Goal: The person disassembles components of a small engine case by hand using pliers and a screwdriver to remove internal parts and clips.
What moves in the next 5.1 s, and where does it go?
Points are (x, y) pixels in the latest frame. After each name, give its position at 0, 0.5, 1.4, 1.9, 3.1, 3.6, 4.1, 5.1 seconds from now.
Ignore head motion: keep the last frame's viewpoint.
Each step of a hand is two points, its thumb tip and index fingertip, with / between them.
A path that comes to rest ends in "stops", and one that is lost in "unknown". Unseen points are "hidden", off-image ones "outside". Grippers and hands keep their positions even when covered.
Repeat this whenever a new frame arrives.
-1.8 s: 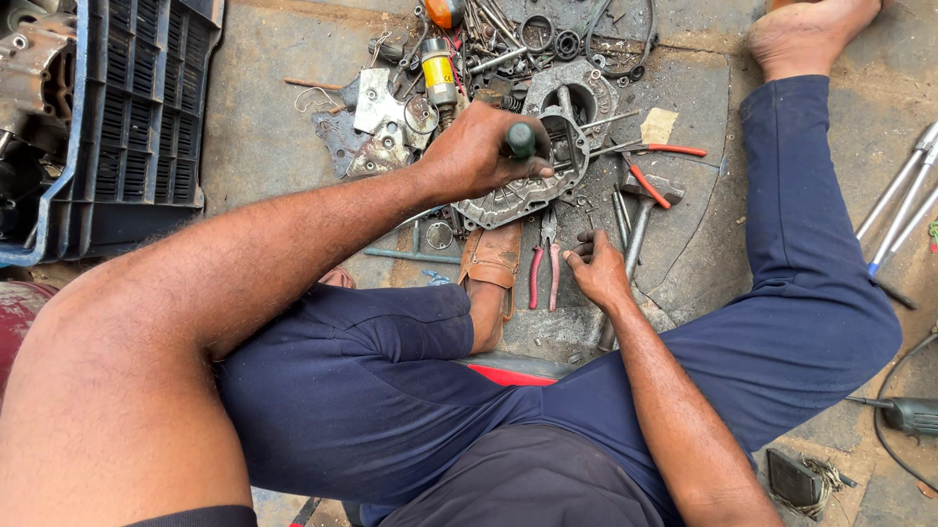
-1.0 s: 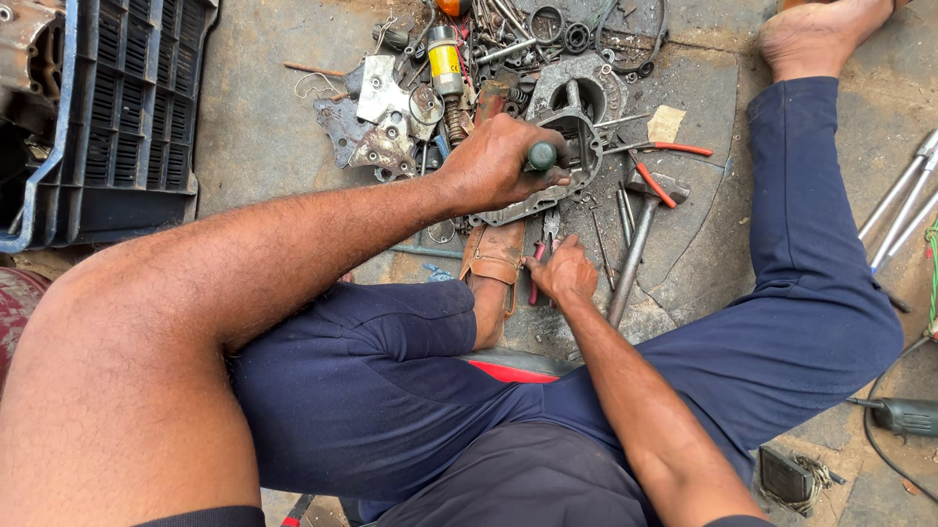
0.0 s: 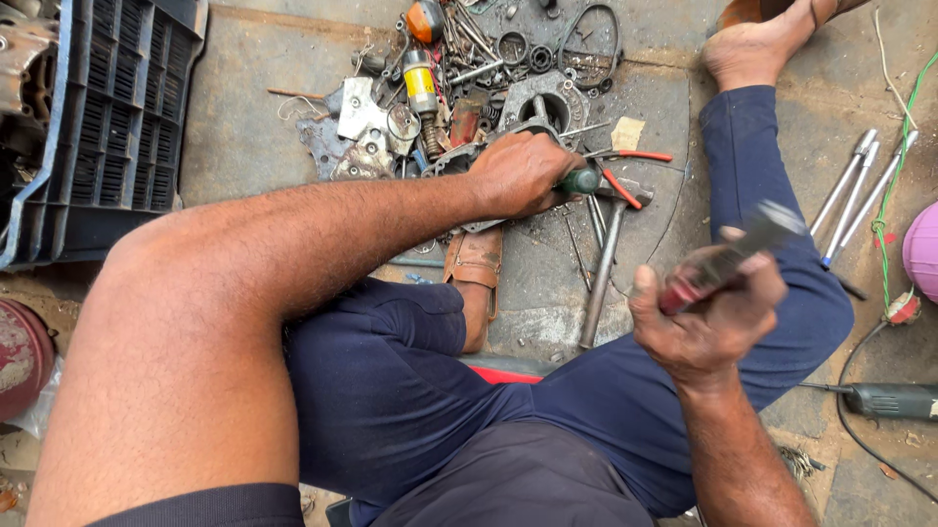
green-handled screwdriver with yellow shaft: (575, 180) (550, 166) (540, 168) (551, 178) (548, 193) (526, 157) (515, 155) (491, 132)
combination pliers with pink-red handles: (725, 261) (703, 215) (647, 212) (718, 238) (676, 242) (641, 227) (627, 241) (613, 245)
aluminium engine case half with two long studs: (498, 168) (494, 170) (496, 170) (497, 170) (499, 175) (507, 187) (505, 189) (500, 183)
left hand: (564, 198)/(572, 180) (549, 190)/(550, 176) (550, 190)/(538, 175) (552, 198)/(549, 182) (530, 204)/(543, 191) (536, 179)/(531, 170) (532, 171)/(530, 163) (513, 159)/(512, 143)
right hand: (637, 257)/(713, 236) (652, 254)/(727, 205) (616, 249)/(668, 197) (648, 255)/(722, 208) (636, 270)/(694, 218) (622, 274)/(665, 215) (599, 283)/(639, 234) (588, 288)/(624, 242)

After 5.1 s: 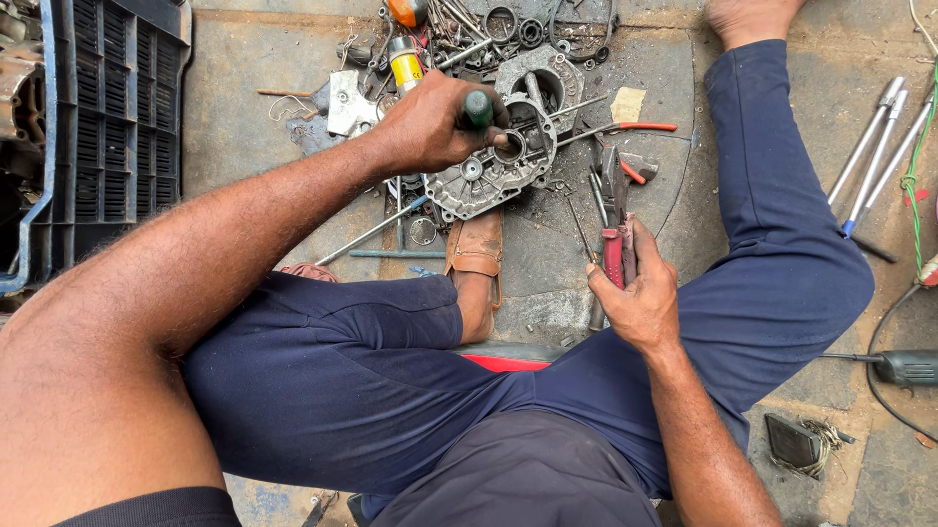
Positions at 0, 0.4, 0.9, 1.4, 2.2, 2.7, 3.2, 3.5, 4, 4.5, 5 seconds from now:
green-handled screwdriver with yellow shaft: (478, 114) (495, 140) (492, 151) (505, 173) (486, 143) (550, 208) (557, 258) (519, 248) stops
combination pliers with pink-red handles: (616, 222) (610, 222) (606, 223) (600, 253) (628, 202) (607, 205) (599, 208) (572, 220) stops
aluminium engine case half with two long studs: (492, 167) (493, 168) (494, 166) (492, 161) (490, 161) (492, 154) (492, 154) (492, 154) (502, 154) (511, 144) (507, 127)
left hand: (502, 140)/(499, 124) (505, 160)/(507, 138) (497, 169)/(503, 135) (492, 184)/(512, 161) (505, 168)/(507, 148) (565, 216)/(548, 209) (540, 299)/(544, 291) (491, 282)/(517, 266) (488, 222)/(458, 113) (500, 216)/(472, 120) (508, 201)/(469, 112)
right hand: (591, 269)/(628, 219) (586, 269)/(623, 217) (585, 271)/(620, 221) (587, 275)/(619, 220) (606, 246)/(652, 184) (588, 245)/(616, 237) (580, 245)/(611, 236) (553, 254)/(589, 240) (562, 271)/(588, 259) (560, 266)/(578, 256) (559, 263)/(577, 249)

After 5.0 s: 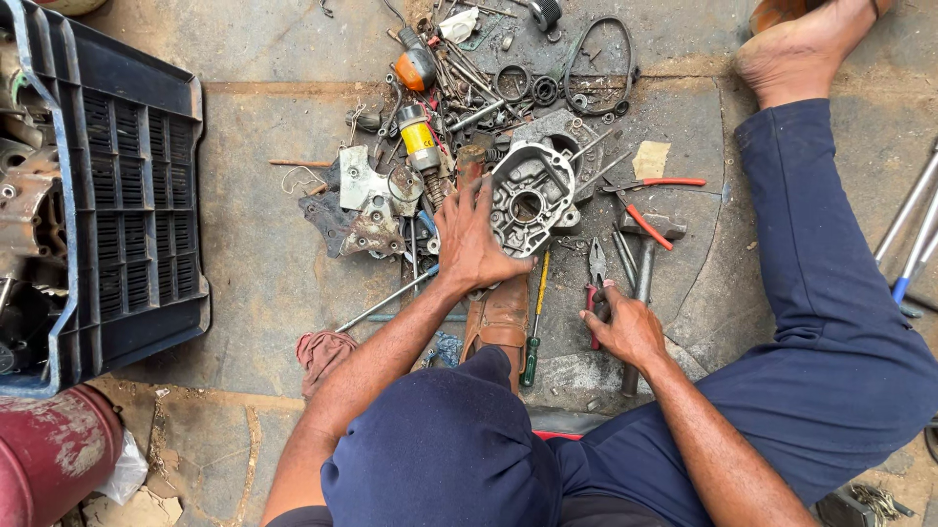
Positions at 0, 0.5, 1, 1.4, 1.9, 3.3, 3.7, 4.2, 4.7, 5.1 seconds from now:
aluminium engine case half with two long studs: (525, 202) (512, 240) (511, 249) (512, 257) (514, 248) (503, 240) (508, 242) (543, 173) stops
left hand: (529, 267)/(484, 177) (473, 240)/(509, 232) (447, 226)/(486, 214) (446, 231)/(486, 218) (449, 228)/(490, 214) (457, 227)/(507, 223) (455, 229)/(507, 234) (554, 209)/(485, 158) (494, 198)/(471, 172) (489, 207)/(489, 203)
right hand: (583, 316)/(601, 298) (574, 318)/(591, 307) (573, 318)/(587, 300) (571, 321)/(584, 306) (571, 324)/(584, 304) (575, 323)/(590, 309) stops

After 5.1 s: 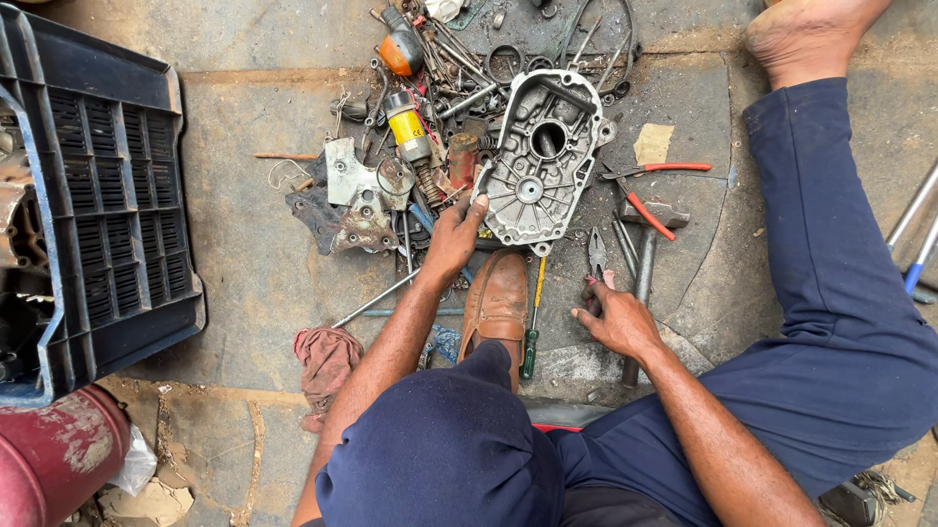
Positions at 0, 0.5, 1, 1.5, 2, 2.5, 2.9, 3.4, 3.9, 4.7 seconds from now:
left hand: (484, 196)/(485, 192) (485, 192)/(490, 194) (483, 192)/(493, 188) (473, 208)/(490, 215) (472, 208)/(489, 216) (469, 212)/(482, 216) (465, 214)/(463, 206) (582, 244)/(504, 154) (575, 223)/(511, 148) (525, 234)/(514, 148)

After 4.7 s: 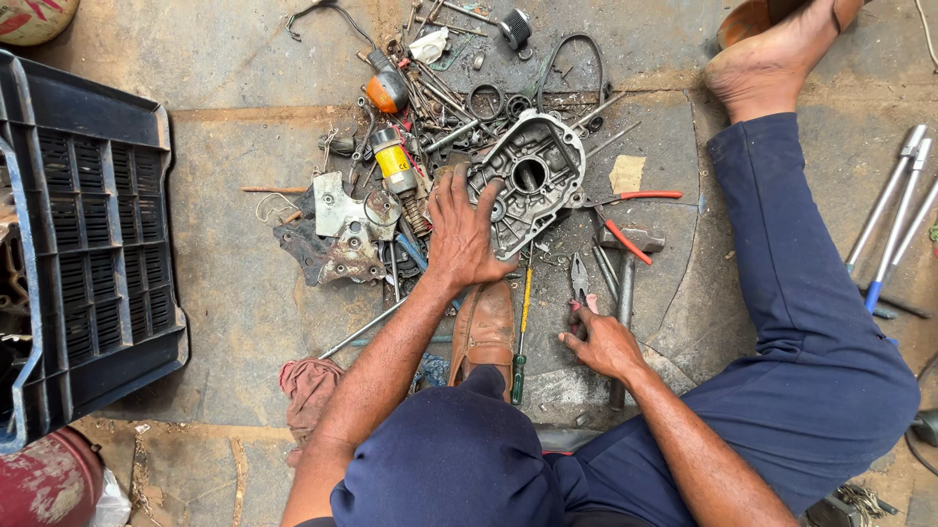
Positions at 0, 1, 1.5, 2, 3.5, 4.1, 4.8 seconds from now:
aluminium engine case half with two long studs: (520, 183) (526, 195) (514, 182) (517, 182) (498, 212) (480, 210) (480, 217)
left hand: (509, 262)/(496, 181) (517, 274)/(495, 184) (513, 274)/(430, 173) (514, 271)/(452, 163) (448, 230)/(446, 216) (481, 231)/(431, 200) (470, 224)/(438, 210)

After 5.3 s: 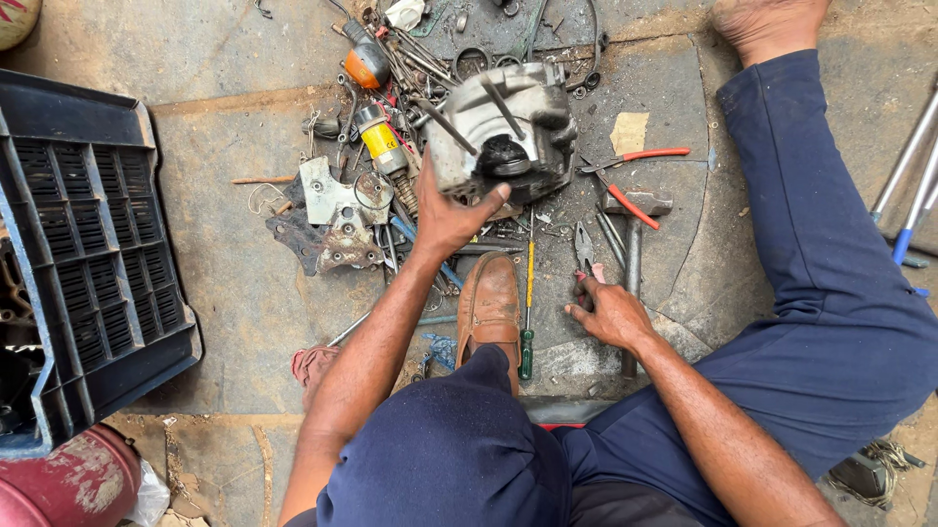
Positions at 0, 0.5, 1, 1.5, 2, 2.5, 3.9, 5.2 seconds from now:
aluminium engine case half with two long studs: (498, 136) (480, 140) (472, 147) (463, 174) (449, 187) (452, 209) (497, 202) (510, 215)
left hand: (501, 191)/(447, 141) (487, 191)/(447, 142) (466, 221)/(407, 126) (503, 198)/(403, 149) (449, 231)/(365, 162) (440, 273)/(375, 183) (494, 273)/(427, 202) (486, 256)/(438, 214)

